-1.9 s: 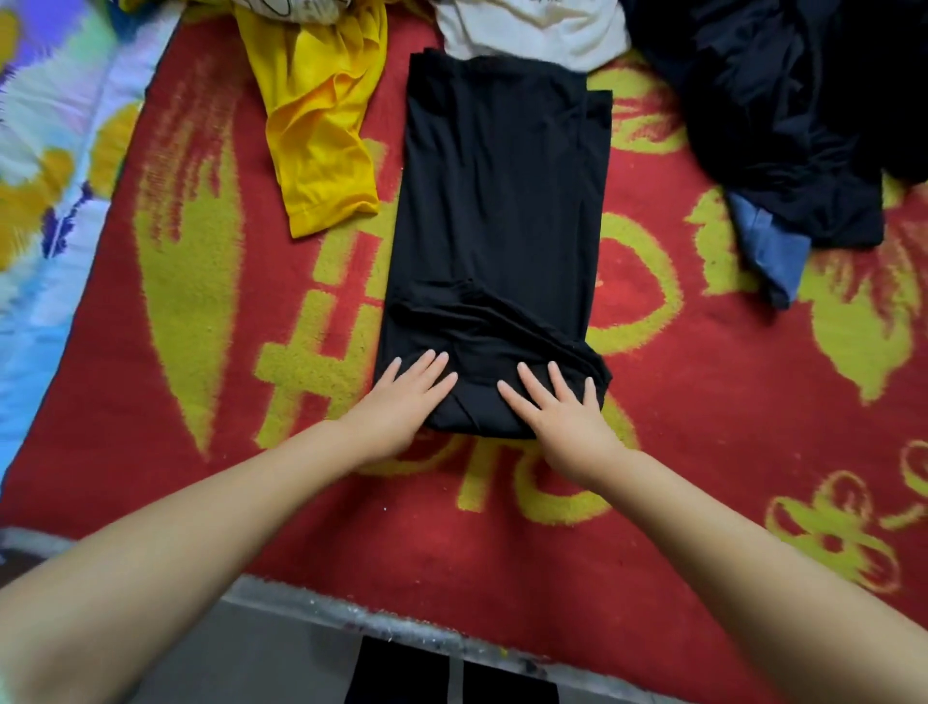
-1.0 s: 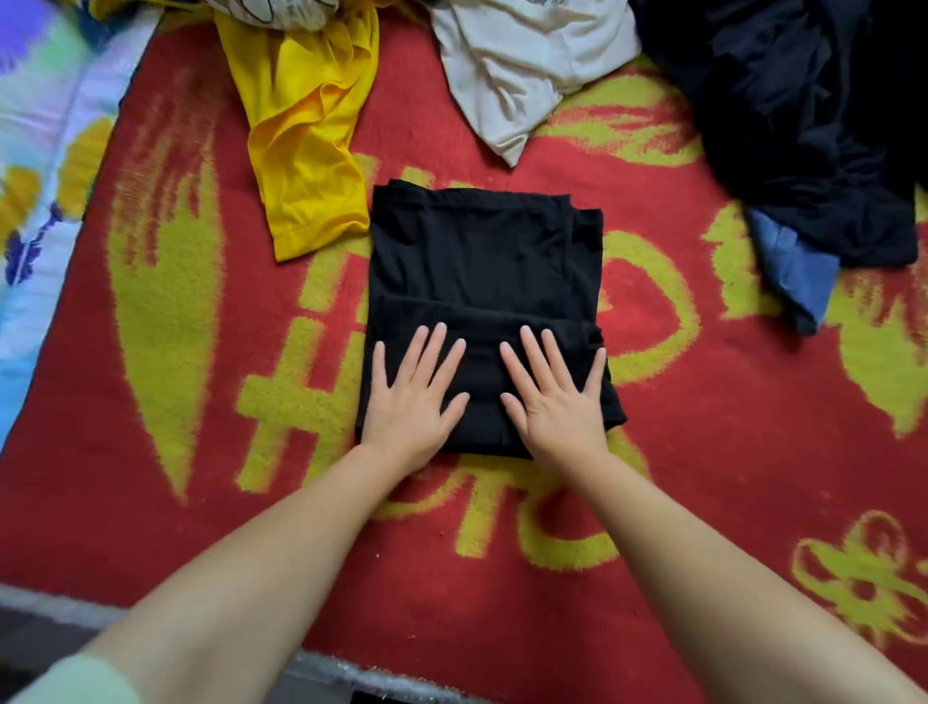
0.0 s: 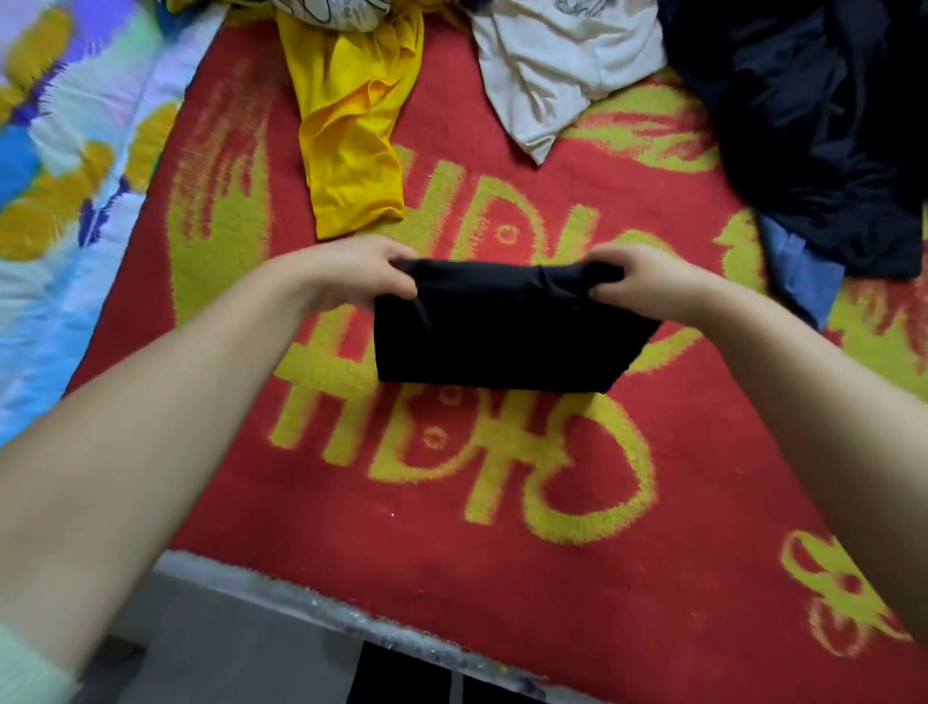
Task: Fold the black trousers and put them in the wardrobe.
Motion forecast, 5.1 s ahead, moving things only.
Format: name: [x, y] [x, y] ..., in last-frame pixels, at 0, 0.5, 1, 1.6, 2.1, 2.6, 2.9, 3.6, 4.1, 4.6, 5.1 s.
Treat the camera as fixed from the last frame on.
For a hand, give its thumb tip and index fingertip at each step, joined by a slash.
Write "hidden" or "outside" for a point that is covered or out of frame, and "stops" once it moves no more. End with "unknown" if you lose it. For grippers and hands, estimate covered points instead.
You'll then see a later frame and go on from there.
black trousers: [508, 325] [497, 309] [497, 309] [454, 352] outside hidden hidden outside outside outside outside
left hand: [413, 294]/[433, 289] [466, 298]/[458, 256] [463, 387]/[475, 317] [347, 401]/[403, 310] outside unknown
right hand: [595, 290]/[570, 272] [521, 292]/[529, 254] [545, 384]/[522, 317] [570, 356]/[490, 293] outside unknown

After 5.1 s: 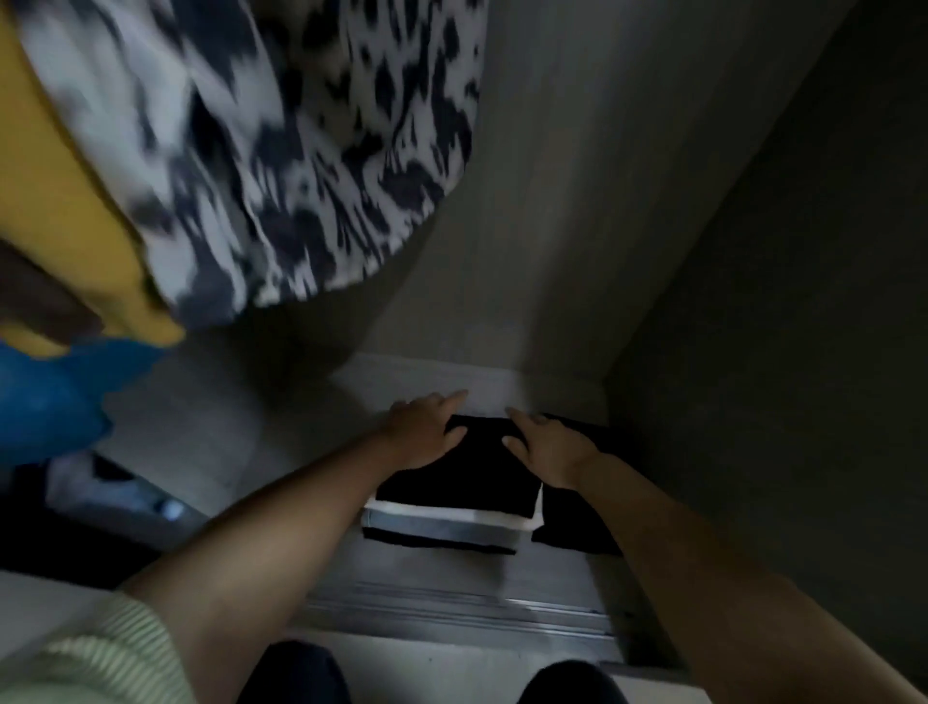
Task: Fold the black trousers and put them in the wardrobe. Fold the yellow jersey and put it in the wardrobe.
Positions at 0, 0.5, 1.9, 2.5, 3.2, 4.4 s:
left hand: [463, 424]/[463, 384] [533, 153]/[526, 93] unknown
right hand: [505, 434]/[510, 404] [618, 176]/[610, 150] unknown

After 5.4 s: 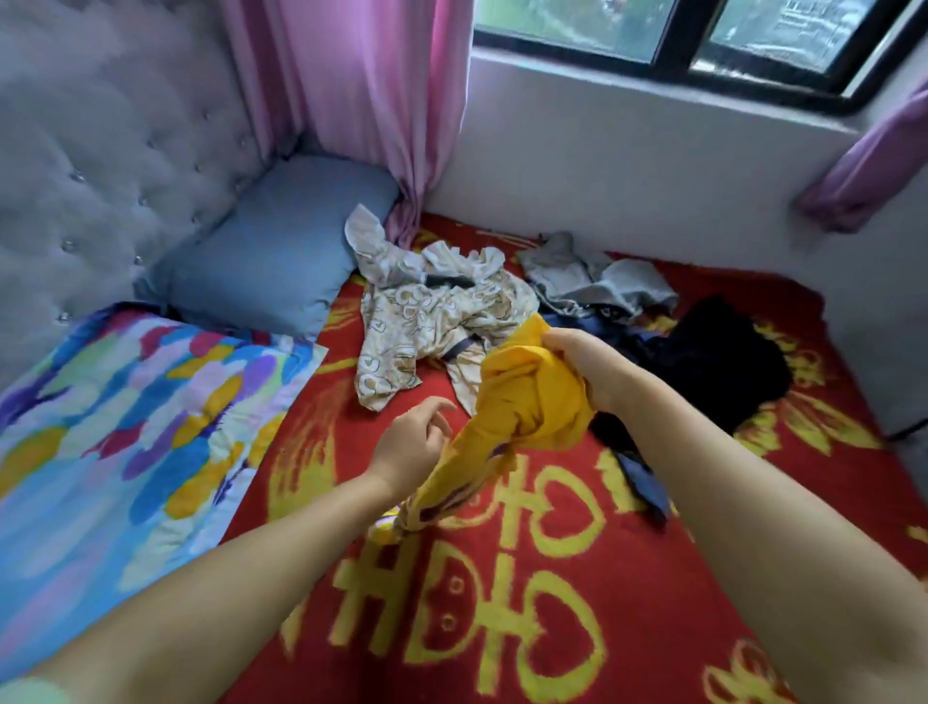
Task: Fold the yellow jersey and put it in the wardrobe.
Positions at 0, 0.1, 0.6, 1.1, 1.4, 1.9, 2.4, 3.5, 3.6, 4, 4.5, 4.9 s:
yellow Lakers jersey: [508, 414] [529, 411] [603, 403] [581, 394] [591, 380] [557, 416] [494, 456] [513, 368] [490, 384] [495, 423] [448, 413] [471, 406]
left hand: [432, 425]/[452, 410] [450, 403]/[478, 376] [510, 350]/[521, 366] [547, 329]/[534, 337] [564, 434]/[553, 437] [543, 307]/[529, 312] [568, 345]/[564, 308] [509, 120]/[502, 135] [552, 109]/[537, 125] [556, 206]/[547, 198] [481, 123]/[483, 130] [450, 200]/[465, 168]
right hand: [533, 346]/[531, 357] [550, 313]/[555, 323] [692, 264]/[688, 284] [662, 252]/[661, 265] [633, 249]/[614, 258] [685, 292]/[686, 303] [585, 234]/[577, 264] [709, 237]/[703, 239] [640, 230]/[670, 187] [559, 135]/[550, 164] [438, 280]/[467, 245] [589, 235]/[565, 231]

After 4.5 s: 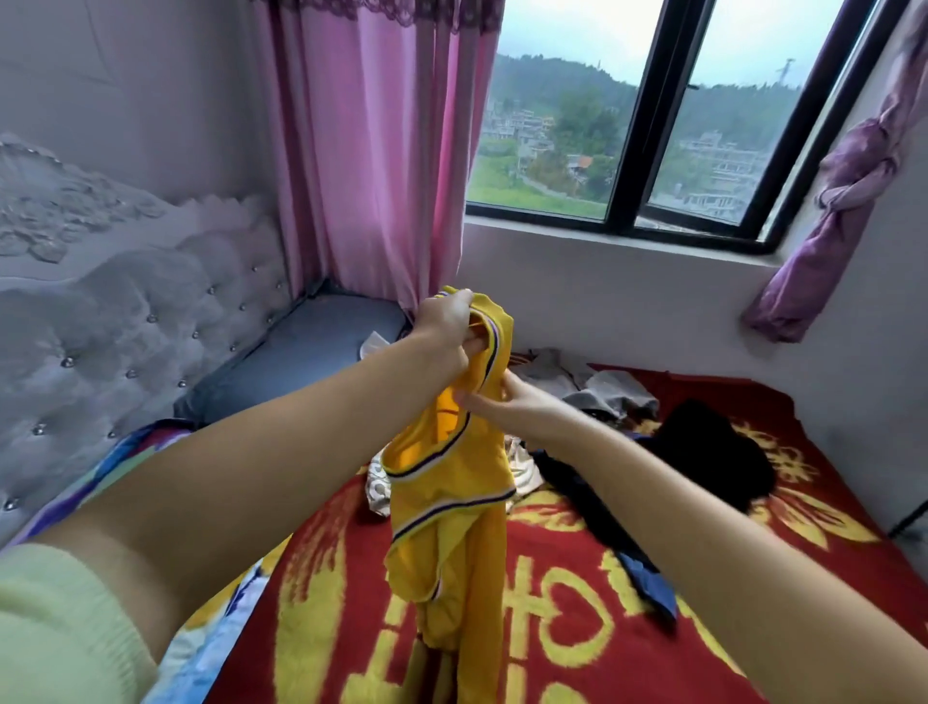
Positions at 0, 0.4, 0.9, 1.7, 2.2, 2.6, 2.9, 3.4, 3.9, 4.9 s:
yellow Lakers jersey: [455, 494] [473, 487] [530, 485] [488, 482] [469, 502] [484, 450] [499, 445] [486, 456] [499, 395] [473, 648]
left hand: [474, 294]/[475, 297] [455, 339]/[465, 321] [477, 347]/[479, 359] [425, 320]/[425, 330] [486, 315]/[486, 317] [492, 275]/[491, 248] [475, 288]/[477, 274] [494, 288]/[471, 288] [496, 350]/[473, 336] [436, 699]/[430, 690]
right hand: [449, 389]/[467, 366] [549, 357]/[533, 355] [550, 286]/[527, 275] [635, 361]/[601, 355] [528, 283]/[528, 305] [545, 330]/[521, 318] [569, 308]/[538, 299] [567, 315]/[555, 320] [570, 339]/[556, 346] [510, 691]/[491, 675]

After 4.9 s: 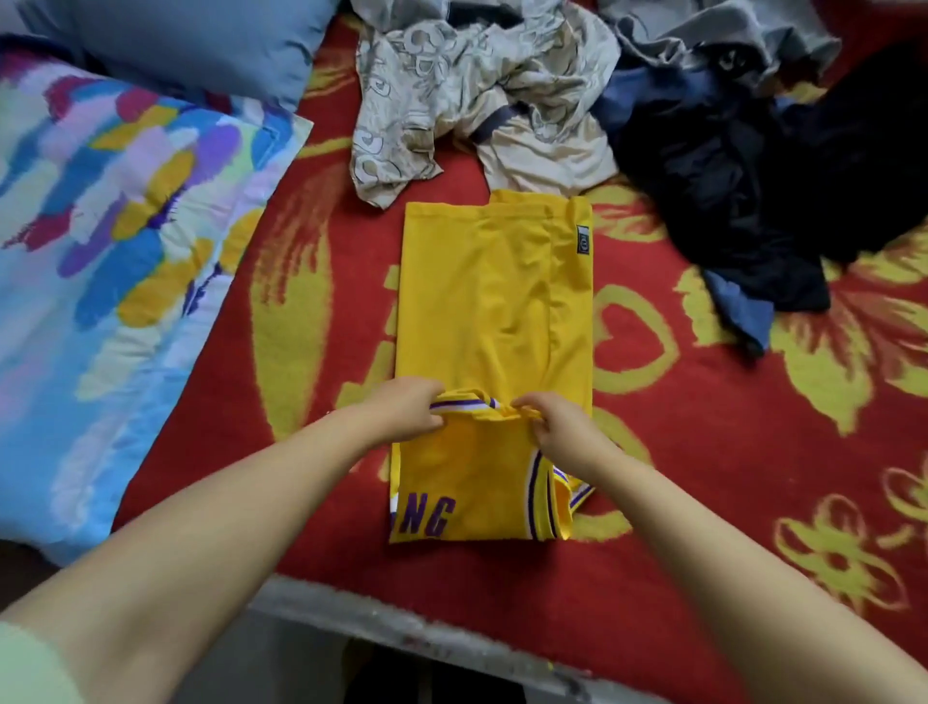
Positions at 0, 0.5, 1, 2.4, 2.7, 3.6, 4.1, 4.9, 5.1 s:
yellow Lakers jersey: [493, 370] [496, 350] [494, 428] [494, 399] [501, 408] [490, 383] [487, 372] outside outside
left hand: [444, 417]/[436, 407] [442, 522]/[458, 449] [405, 525]/[410, 534] [408, 485]/[455, 452] [402, 384]/[418, 388] [442, 388]/[419, 346] [428, 414]/[458, 369] outside outside
right hand: [537, 417]/[514, 398] [526, 497]/[501, 441] [568, 528]/[549, 537] [566, 496]/[507, 461] [579, 377]/[550, 366] [559, 373]/[568, 336] [541, 409]/[510, 364] [129, 637]/outside outside

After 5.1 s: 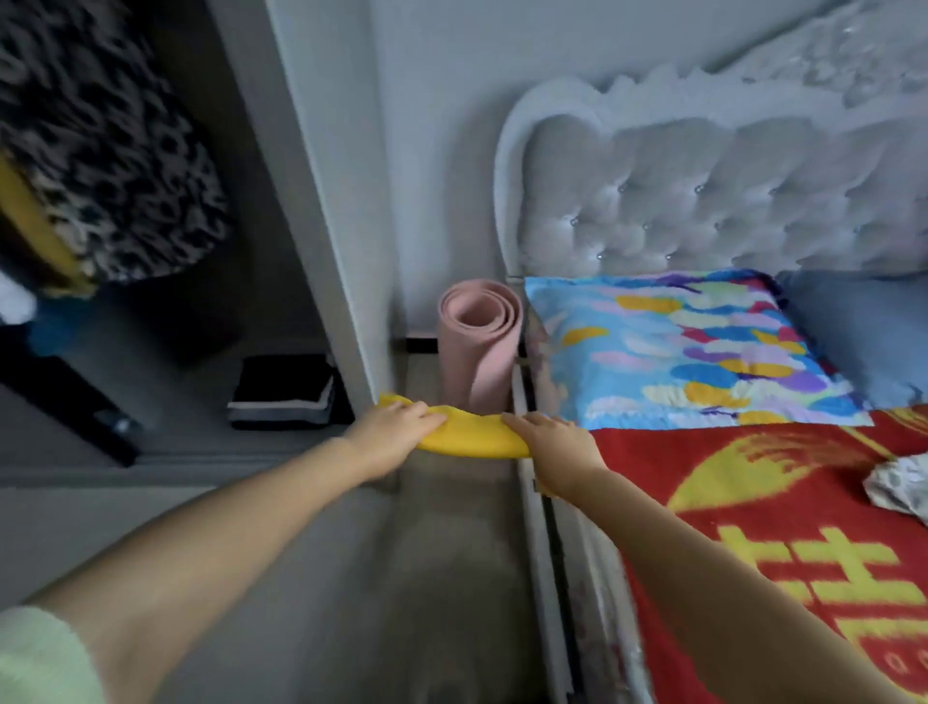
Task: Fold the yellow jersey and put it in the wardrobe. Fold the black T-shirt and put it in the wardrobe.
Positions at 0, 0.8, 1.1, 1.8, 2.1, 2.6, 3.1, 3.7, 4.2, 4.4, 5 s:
yellow Lakers jersey: [467, 433] [43, 371] [91, 284] [215, 317] [235, 357] [230, 365] [247, 371] [185, 316] [185, 316] [185, 316] hidden
left hand: [406, 432]/[443, 411] [47, 385]/[86, 369] [89, 331]/[117, 322] [226, 332]/[242, 325] [229, 385]/[256, 370] [254, 393]/[262, 374] [270, 390]/[272, 379] [244, 316]/[248, 302] [164, 204]/[181, 210] [159, 209]/[178, 215] [269, 328]/[277, 339]
right hand: [535, 455]/[502, 408] [194, 368]/[171, 361] [212, 309]/[192, 305] [291, 333]/[277, 317] [302, 383]/[286, 366] [275, 383]/[278, 366] [294, 382]/[301, 365] [260, 314]/[269, 319] [210, 216]/[227, 226] [205, 218]/[225, 230] [301, 340]/[317, 358]

